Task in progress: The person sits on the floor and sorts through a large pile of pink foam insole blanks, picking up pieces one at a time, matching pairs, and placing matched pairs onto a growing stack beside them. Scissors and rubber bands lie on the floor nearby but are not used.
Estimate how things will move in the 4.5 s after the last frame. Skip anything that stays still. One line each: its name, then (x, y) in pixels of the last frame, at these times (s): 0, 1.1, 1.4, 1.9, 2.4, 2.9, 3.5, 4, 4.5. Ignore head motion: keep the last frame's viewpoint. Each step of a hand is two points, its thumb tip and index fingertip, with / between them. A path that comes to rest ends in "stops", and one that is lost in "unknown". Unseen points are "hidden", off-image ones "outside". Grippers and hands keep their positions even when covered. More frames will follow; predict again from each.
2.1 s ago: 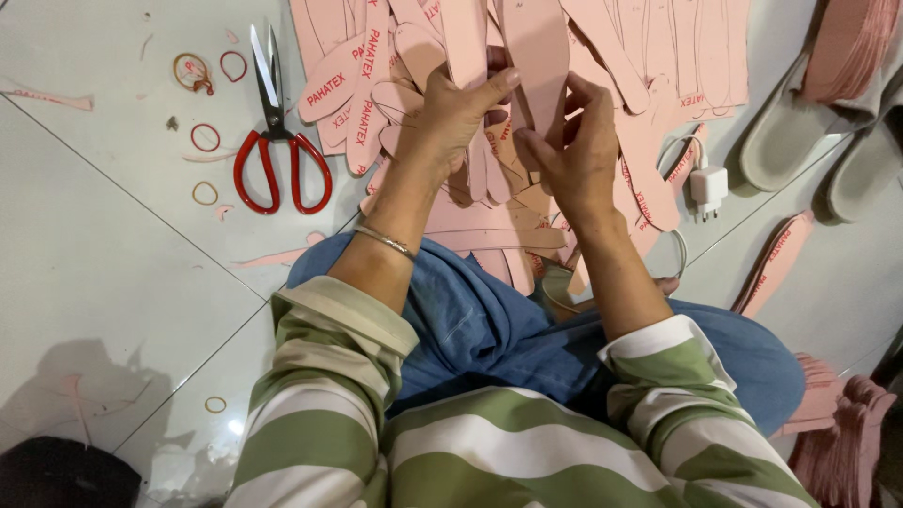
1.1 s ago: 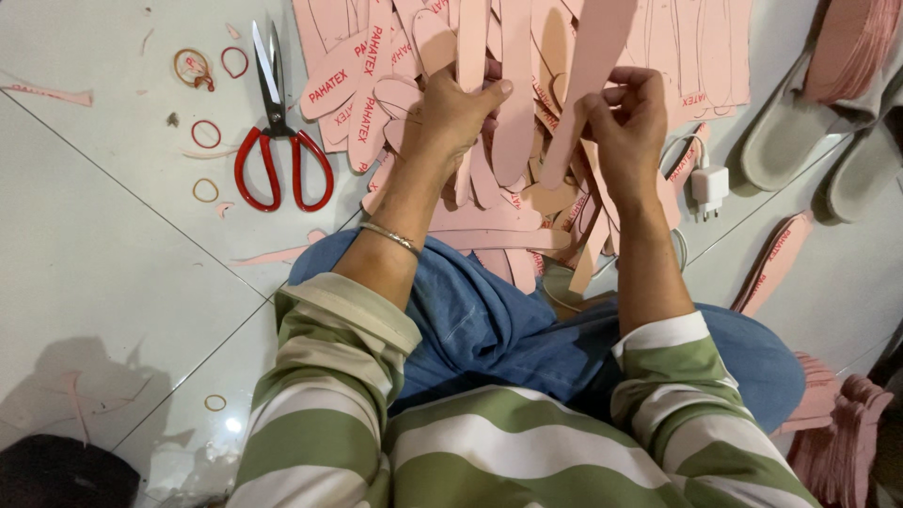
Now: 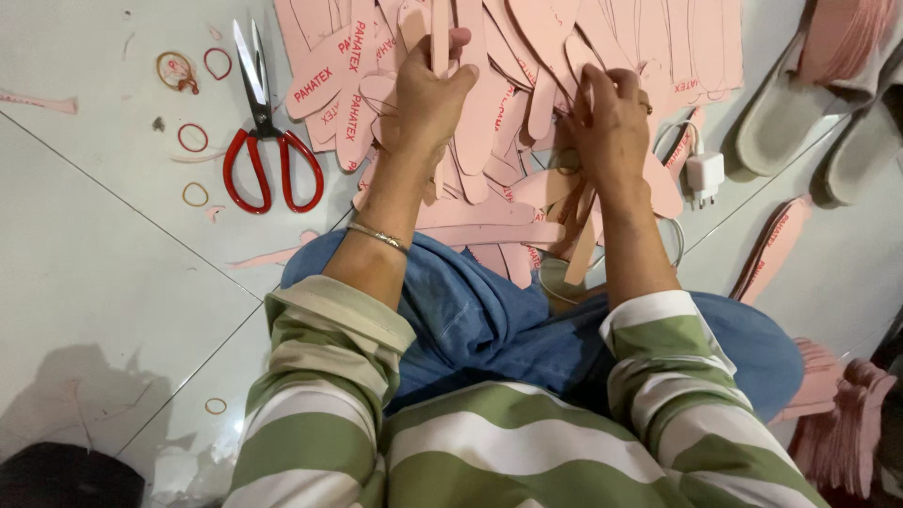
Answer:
stack of pink insoles: (440, 45) (431, 36) (436, 43) (430, 38) (428, 34) (437, 68) (466, 65) (478, 71) (484, 69)
pink PAHATEX insole blank: hidden hidden hidden (643, 33) (622, 40) stops
plain pink insole blank: hidden hidden hidden hidden hidden hidden (601, 33) (593, 44) (571, 53)
left hand: (473, 69)/(467, 37) (468, 45)/(465, 48) (460, 66)/(453, 34) (461, 64)/(451, 27) (456, 62)/(445, 23) (443, 32)/(454, 18) (460, 49)/(497, 19) (451, 17)/(518, 29) (467, 28)/(511, 30)
right hand: (571, 114)/(588, 74) (621, 124)/(610, 101) (554, 150)/(594, 98) (643, 87)/(660, 48) (511, 136)/(544, 102) (580, 81)/(593, 46) (660, 75)/(643, 56) (660, 83)/(638, 61) (622, 77)/(637, 52)

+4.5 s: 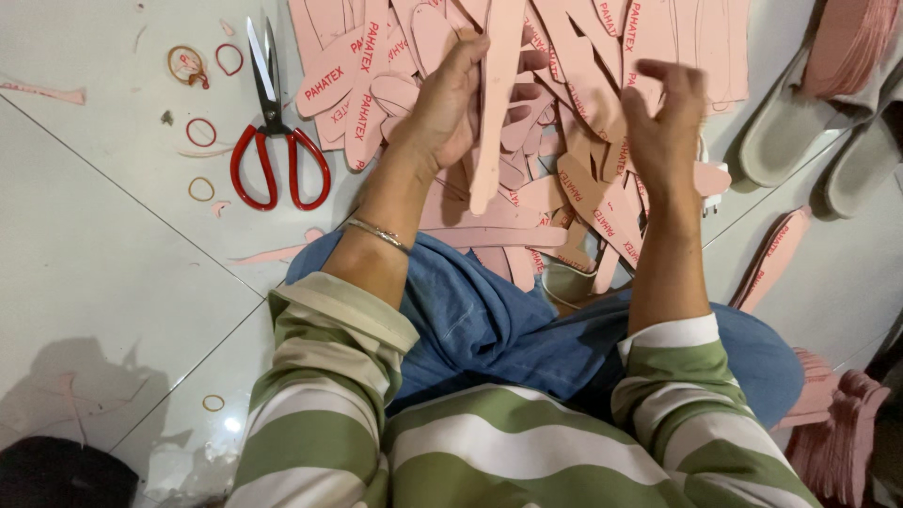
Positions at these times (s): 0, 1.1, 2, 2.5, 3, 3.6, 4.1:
stack of pink insoles: (498, 78) (508, 81) (508, 86) (509, 86) (506, 88) (499, 93) (510, 96)
plain pink insole blank: hidden (584, 68) (587, 76) (581, 76) (563, 81) (533, 86) (519, 103)
left hand: (483, 38)/(525, 40) (489, 47)/(528, 40) (481, 43)/(525, 35) (483, 48)/(527, 35) (479, 41)/(518, 39) (489, 58)/(507, 41) (523, 71)/(538, 63)
right hand: (631, 88)/(646, 65) (586, 97)/(580, 83) (589, 107)/(583, 68) (580, 110)/(571, 70) (567, 116)/(557, 73) (541, 129)/(530, 93) (518, 138)/(515, 96)

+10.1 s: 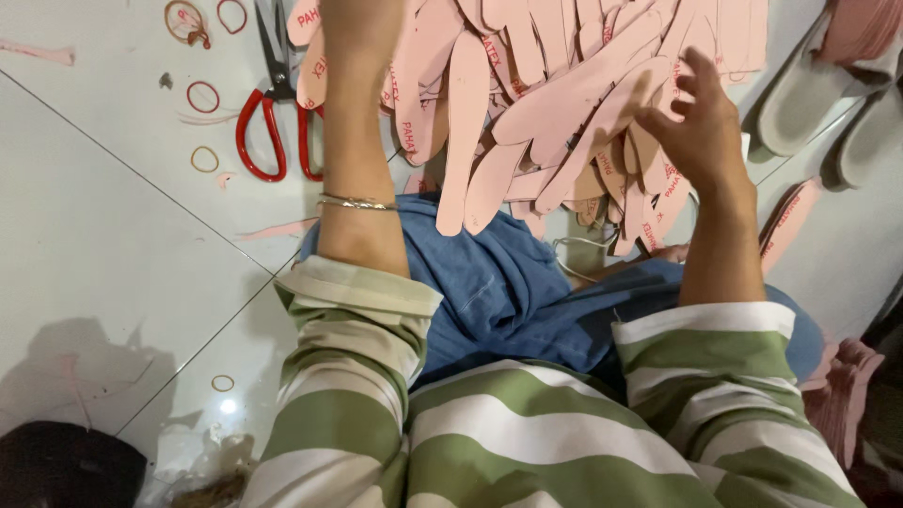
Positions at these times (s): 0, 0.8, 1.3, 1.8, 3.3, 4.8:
stack of pink insoles: hidden (486, 11) hidden hidden (530, 71) (529, 39)
pink foam insole blank: hidden hidden hidden (541, 68) (583, 41) hidden
right hand: (635, 118)/(690, 50) (675, 57)/(669, 28) (562, 126)/(547, 90) (557, 120)/(567, 74) (557, 88)/(606, 52) (629, 131)/(623, 144)

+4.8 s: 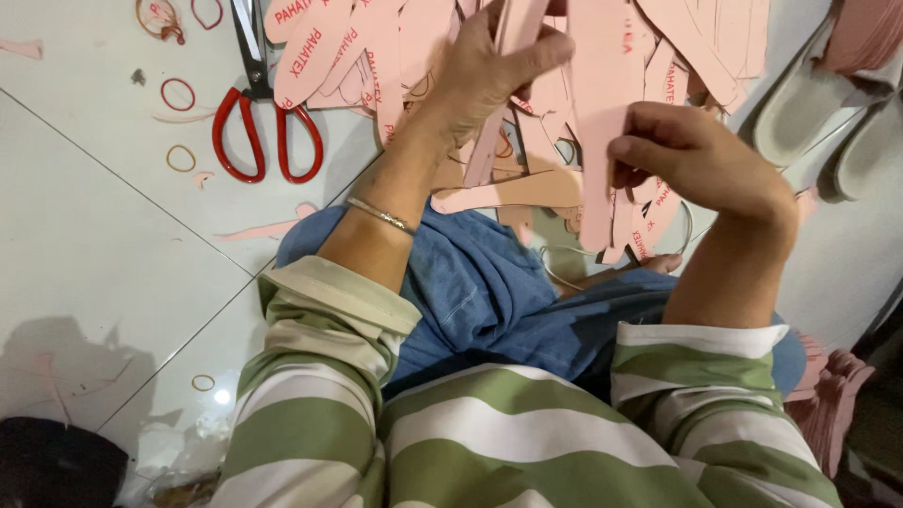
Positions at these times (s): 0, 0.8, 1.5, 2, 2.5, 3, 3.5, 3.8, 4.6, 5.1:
stack of pink insoles: (514, 42) (481, 75) (467, 68) (485, 59) (549, 64) outside (401, 37) (409, 54) (427, 67) (484, 57)
pink insole with red print: (604, 92) (561, 45) (569, 19) (683, 49) (545, 153) (479, 62) (442, 24) (447, 49) (460, 59) (544, 44)
plain pink insole blank: hidden hidden hidden hidden hidden (670, 11) (679, 27) (717, 53) (720, 47) (642, 39)
left hand: (557, 47)/(554, 26) outside/(500, 2) outside outside (553, 116)/(557, 106) outside outside outside outside (518, 2)/outside
right hand: (618, 143)/(611, 156) (603, 101)/(593, 58) (627, 72)/(638, 52) (825, 16)/(805, 11) (596, 67)/(589, 65) (696, 61)/(737, 19) (682, 71)/(705, 47) (721, 43)/(721, 28) (756, 51)/(809, 14) (630, 54)/(620, 52)

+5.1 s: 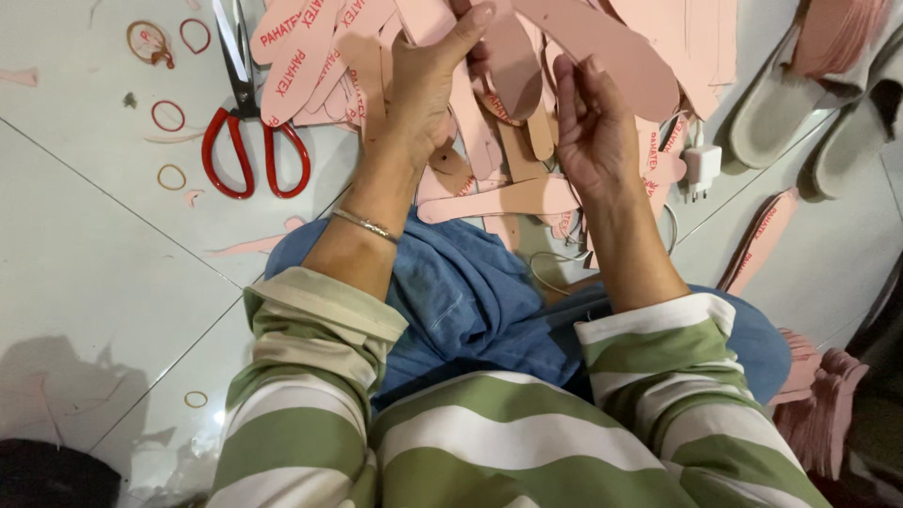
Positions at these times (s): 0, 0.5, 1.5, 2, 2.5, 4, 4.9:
stack of pink insoles: (454, 71) (442, 71) (443, 44) (435, 38) (446, 38) (463, 38) (489, 58)
pink insole with red print: (511, 56) (482, 63) (496, 78) hidden hidden hidden hidden
plain pink insole blank: (607, 49) (553, 61) (543, 69) hidden hidden hidden hidden
pink foam insole blank: hidden hidden hidden hidden (543, 55) (507, 100) hidden
plain pink insole blank: hidden hidden hidden hidden hidden (624, 106) (522, 106)
left hand: (482, 17)/(474, 13) outside/(446, 20) (489, 26)/(481, 32) (475, 26)/(471, 25) (490, 39)/(481, 31) (504, 49)/(495, 35) (521, 84)/(527, 65)
right hand: (596, 63)/(587, 62) (549, 86)/(528, 83) (554, 75)/(561, 55) (553, 85)/(564, 59) (538, 89)/(544, 43) (641, 90)/(626, 60) (522, 116)/(506, 112)

